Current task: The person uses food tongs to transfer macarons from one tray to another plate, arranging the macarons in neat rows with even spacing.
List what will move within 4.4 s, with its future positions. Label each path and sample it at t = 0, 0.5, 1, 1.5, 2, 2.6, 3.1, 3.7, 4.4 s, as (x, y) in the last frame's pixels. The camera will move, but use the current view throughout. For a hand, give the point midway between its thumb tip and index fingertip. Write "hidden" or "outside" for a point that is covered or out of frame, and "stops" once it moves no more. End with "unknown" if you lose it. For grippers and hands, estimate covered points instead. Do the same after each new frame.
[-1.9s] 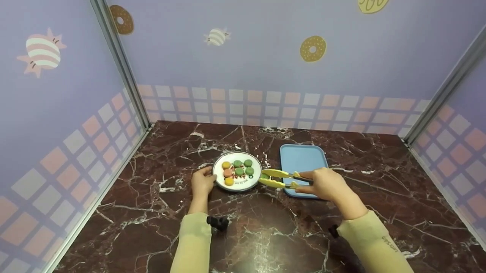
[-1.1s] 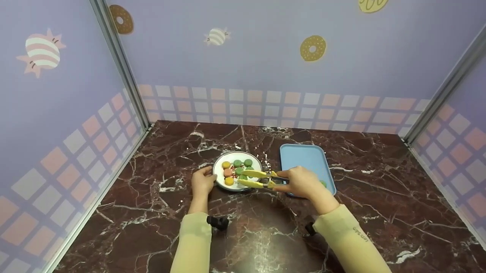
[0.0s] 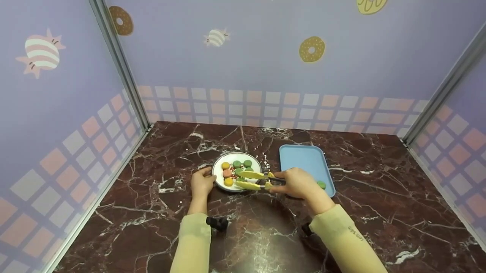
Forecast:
yellow-tipped food tongs: (265, 181) (266, 182) (279, 182) (303, 182) (326, 187) (347, 191) stops
right hand: (267, 180) (271, 183) (285, 184) (307, 182) (330, 186) (349, 191) stops

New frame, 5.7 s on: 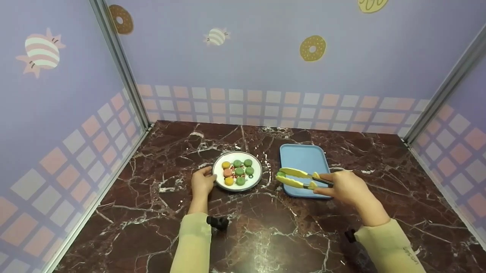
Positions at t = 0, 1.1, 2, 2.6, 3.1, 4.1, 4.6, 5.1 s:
yellow-tipped food tongs: (309, 180) (276, 179) (275, 178) (279, 178) (312, 180) (383, 179) (382, 184) (381, 186)
green macaron: (281, 175) (250, 177) stops
right hand: (313, 180) (278, 180) (278, 182) (282, 179) (313, 179) (380, 182) (378, 187) (376, 190)

